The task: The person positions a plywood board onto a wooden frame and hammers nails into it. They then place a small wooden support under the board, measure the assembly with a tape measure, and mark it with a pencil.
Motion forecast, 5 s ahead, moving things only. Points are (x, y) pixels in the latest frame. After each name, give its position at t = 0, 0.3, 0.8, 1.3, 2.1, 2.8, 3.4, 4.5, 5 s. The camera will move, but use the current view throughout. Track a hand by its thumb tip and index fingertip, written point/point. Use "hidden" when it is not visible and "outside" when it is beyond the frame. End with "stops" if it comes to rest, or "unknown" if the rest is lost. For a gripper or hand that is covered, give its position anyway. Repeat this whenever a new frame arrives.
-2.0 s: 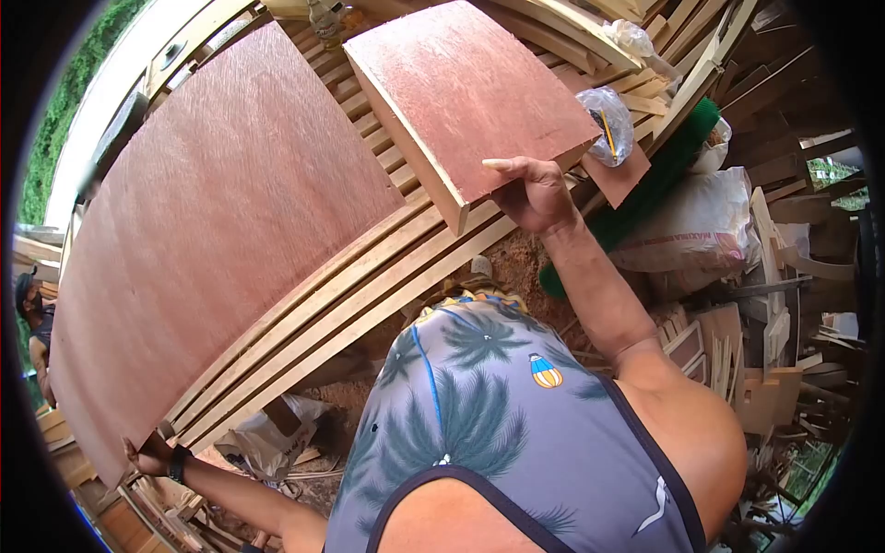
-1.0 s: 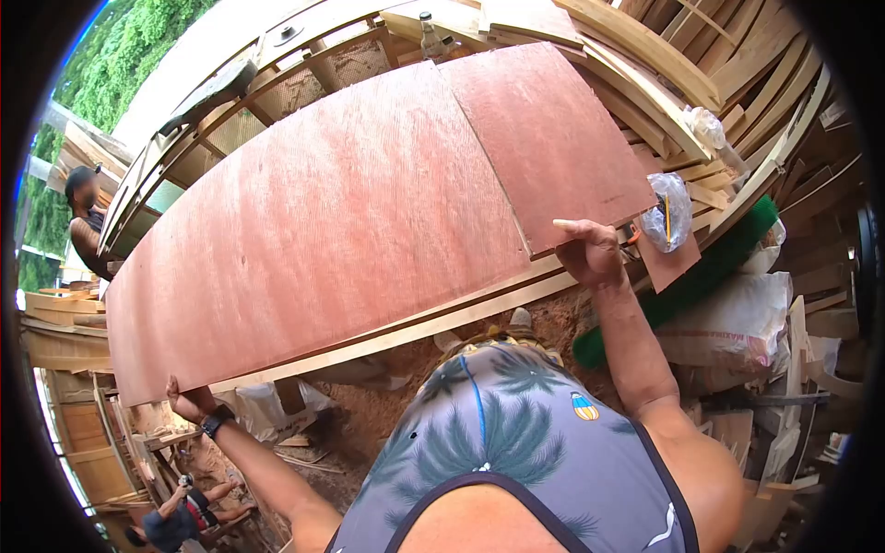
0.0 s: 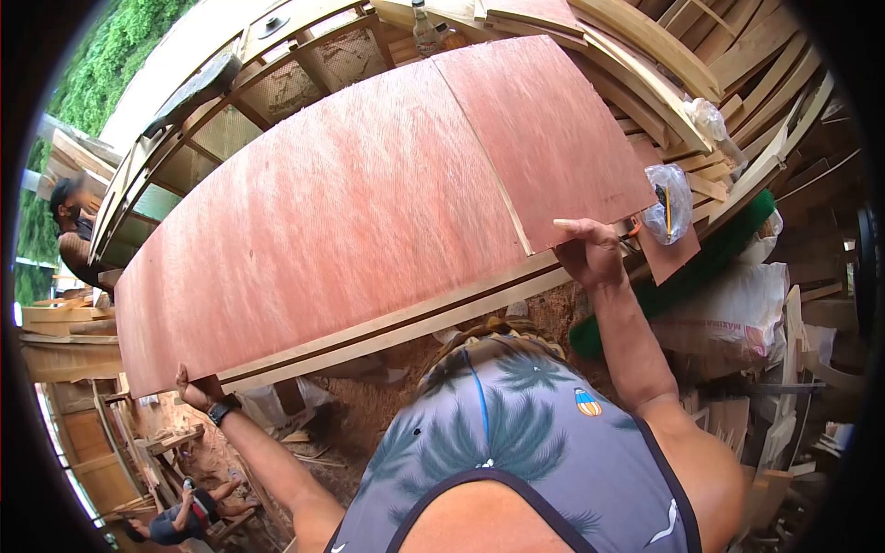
long reddish plywood board: (321, 224) (319, 222) (316, 216) (314, 223) (319, 222) (317, 223) (345, 229) (353, 232) (348, 245)
small plywood box section: (543, 135) (542, 140) (541, 143) (537, 139) (534, 141) (538, 147) (539, 149) (542, 156) (547, 156)
left hand: (178, 367)/(179, 349) (177, 362)/(180, 346) (183, 357)/(186, 344) (191, 358)/(194, 342) (200, 359)/(201, 345) (202, 357)/(208, 340) (519, 267)/(506, 220) (520, 260)/(509, 220) (518, 261)/(515, 228)
right hand: (579, 224)/(562, 222) (574, 222)/(556, 221) (571, 222)/(552, 219) (559, 229)/(546, 227) (566, 232)/(551, 228) (562, 234)/(547, 230) (545, 238)/(533, 221) (536, 242)/(526, 227) (545, 232)/(529, 219)

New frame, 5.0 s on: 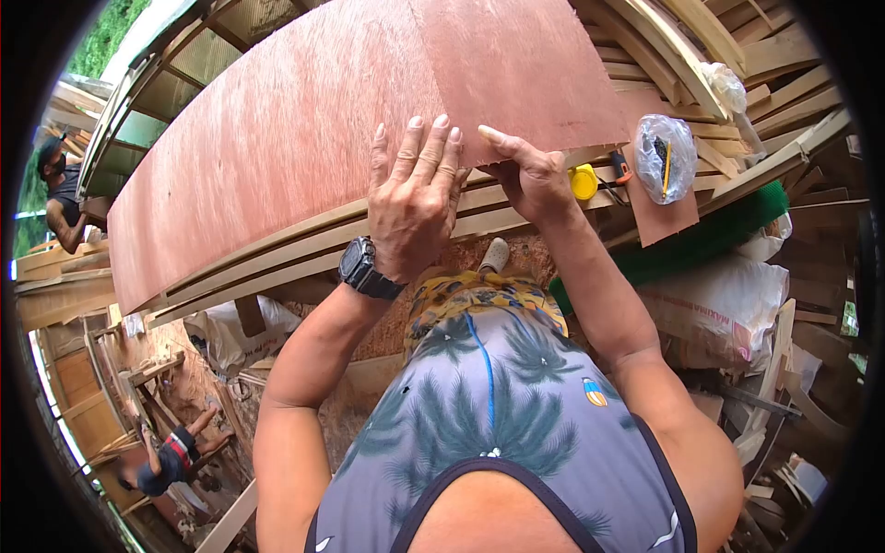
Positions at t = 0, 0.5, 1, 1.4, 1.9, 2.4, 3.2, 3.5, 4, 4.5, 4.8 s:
long reddish plywood board: (277, 149) (262, 146) (264, 138) (266, 135) (270, 135) (265, 142) (270, 147) stops
small plywood box section: (520, 72) (515, 68) (522, 64) (518, 64) (519, 64) (523, 65) (506, 50) stops
claw hammer with orange and black handle: (618, 163) (618, 163) (618, 163) (618, 163) (618, 163) (618, 163) (618, 163) (618, 163) (618, 163) (600, 106) (609, 105)
left hand: (456, 175)/(455, 135) (419, 193)/(435, 195) (429, 153)/(440, 141) (426, 154)/(436, 143) (425, 157)/(435, 141) (427, 152)/(440, 137) (632, 216)/(633, 210) (664, 148)/(665, 151) (676, 145)/(673, 141) (645, 198)/(646, 193) (439, 201)/(436, 190)
right hand: (496, 146)/(479, 131) (508, 131)/(484, 123) (506, 127)/(479, 118) (502, 131)/(478, 122) (505, 130)/(479, 123) (509, 130)/(479, 122) (661, 212)/(654, 202) (642, 249)/(635, 235) (705, 189)/(701, 179) (590, 102)/(589, 69) (587, 87)/(588, 82)

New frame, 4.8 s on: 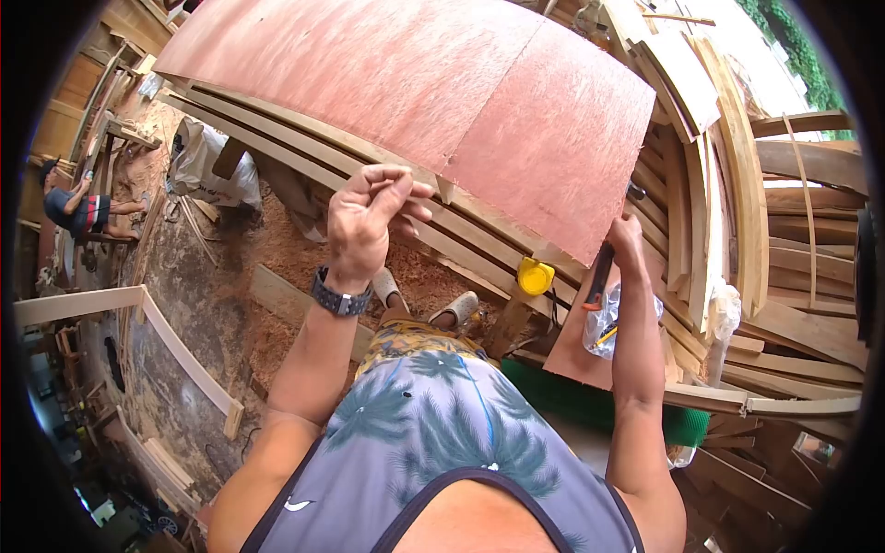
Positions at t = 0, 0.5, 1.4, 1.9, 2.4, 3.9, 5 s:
claw hammer with orange and black handle: (613, 242) (677, 243) (471, 190) (467, 178) (442, 168) (466, 150) (485, 176)
left hand: (401, 179)/(408, 171) (434, 155)/(443, 154) (433, 156)/(442, 153) (437, 160)/(439, 153) (434, 158)/(435, 149) (440, 158)/(420, 144) (454, 191)/(390, 162)
right hand: (611, 217)/(616, 215) (686, 222)/(691, 205) (555, 232)/(480, 128) (537, 209)/(466, 124) (529, 207)/(468, 122) (533, 189)/(478, 114) (556, 202)/(508, 132)

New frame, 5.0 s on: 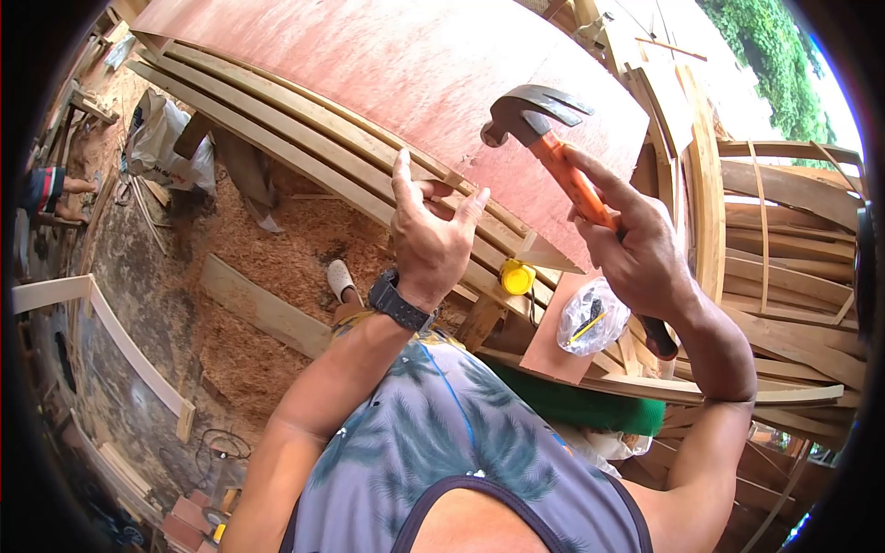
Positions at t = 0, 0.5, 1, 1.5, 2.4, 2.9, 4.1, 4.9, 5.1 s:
claw hammer with orange and black handle: (592, 205) (571, 190) (592, 186) (588, 181) (586, 175) (613, 168) (606, 192) (697, 297) (689, 378)
left hand: (476, 195)/(407, 156) (490, 187)/(434, 142) (486, 185)/(440, 151) (444, 164)/(454, 180) (454, 165)/(459, 170) (457, 167)/(459, 170) (456, 167)/(459, 169) (540, 292)/(532, 284) (583, 325)/(584, 319)
right hand: (598, 222)/(566, 153) (568, 204)/(552, 137) (596, 200)/(562, 129) (599, 198)/(558, 133) (607, 191)/(546, 135) (617, 181)/(580, 120) (611, 209)/(572, 149) (686, 303)/(703, 271) (680, 378)/(687, 363)

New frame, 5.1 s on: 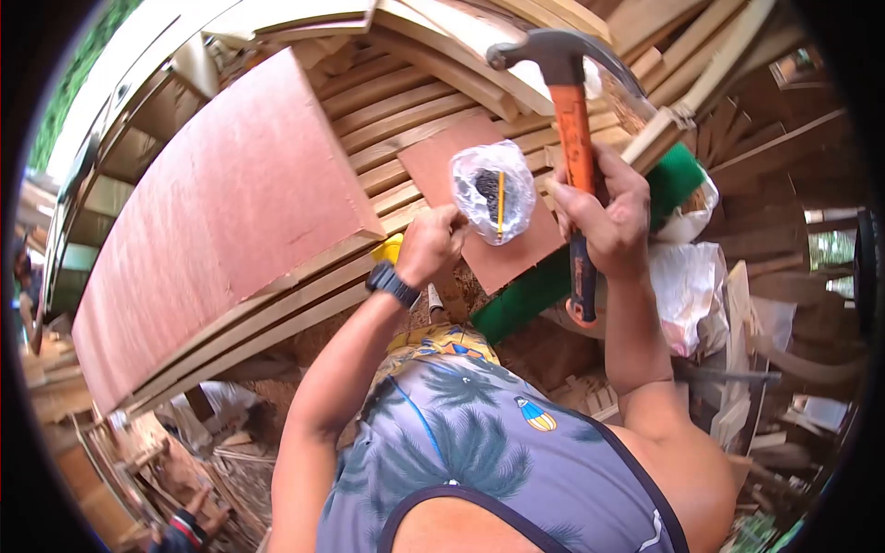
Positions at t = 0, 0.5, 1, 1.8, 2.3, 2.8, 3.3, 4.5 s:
claw hammer with orange and black handle: (578, 169) (625, 305) (599, 294) (200, 219) (147, 184) (146, 175) (154, 174) (298, 117)
left hand: (465, 228)/(462, 221) (490, 177)/(486, 174) (477, 227)/(478, 220) (175, 129)/(182, 121) (181, 129)/(187, 122) (182, 129)/(188, 125) (181, 134)/(186, 129) (177, 134)/(194, 119)
right hand: (562, 188)/(555, 156) (612, 316)/(615, 298) (584, 300)/(585, 278) (188, 244)/(203, 174) (154, 191)/(141, 134) (151, 181)/(140, 140) (159, 180)/(149, 144) (281, 108)/(305, 95)

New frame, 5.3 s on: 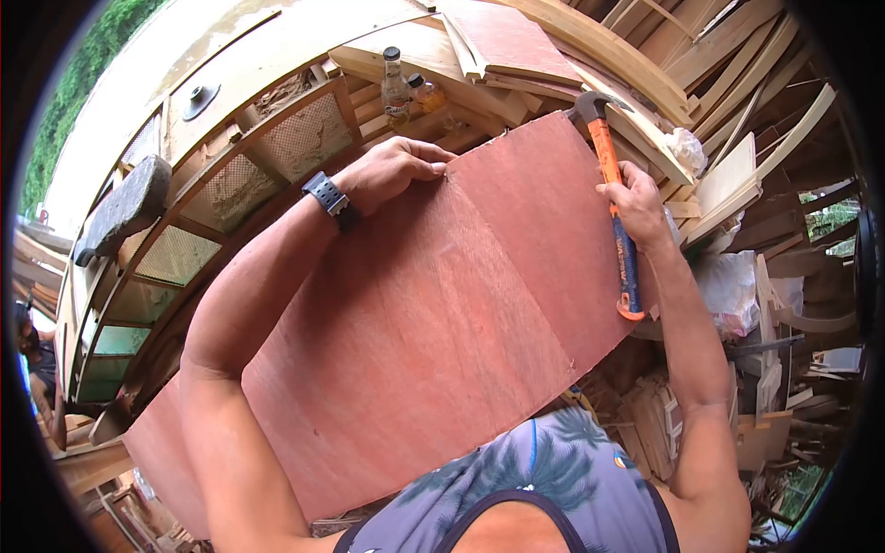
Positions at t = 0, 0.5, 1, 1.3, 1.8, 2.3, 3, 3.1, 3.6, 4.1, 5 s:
claw hammer with orange and black handle: (615, 196) (616, 196) (617, 195) (618, 194) (615, 190) (558, 249) (539, 243) (536, 241) (548, 236) (595, 229) (720, 305)
left hand: (437, 174)/(455, 163) (446, 153)/(459, 160) (434, 181)/(458, 162) (435, 181)/(456, 163) (440, 181)/(460, 171) (436, 179)/(454, 173) (436, 180)/(453, 174) (439, 180)/(455, 174) (440, 182)/(456, 175) (438, 182)/(459, 170) (543, 309)/(499, 265)
right hand: (603, 185)/(601, 179) (603, 188)/(602, 181) (605, 186)/(603, 176) (604, 184)/(602, 173) (610, 202)/(600, 160) (565, 261)/(514, 203) (556, 257)/(516, 189) (552, 253)/(508, 195) (550, 244)/(521, 180) (587, 241)/(569, 173) (712, 310)/(711, 286)

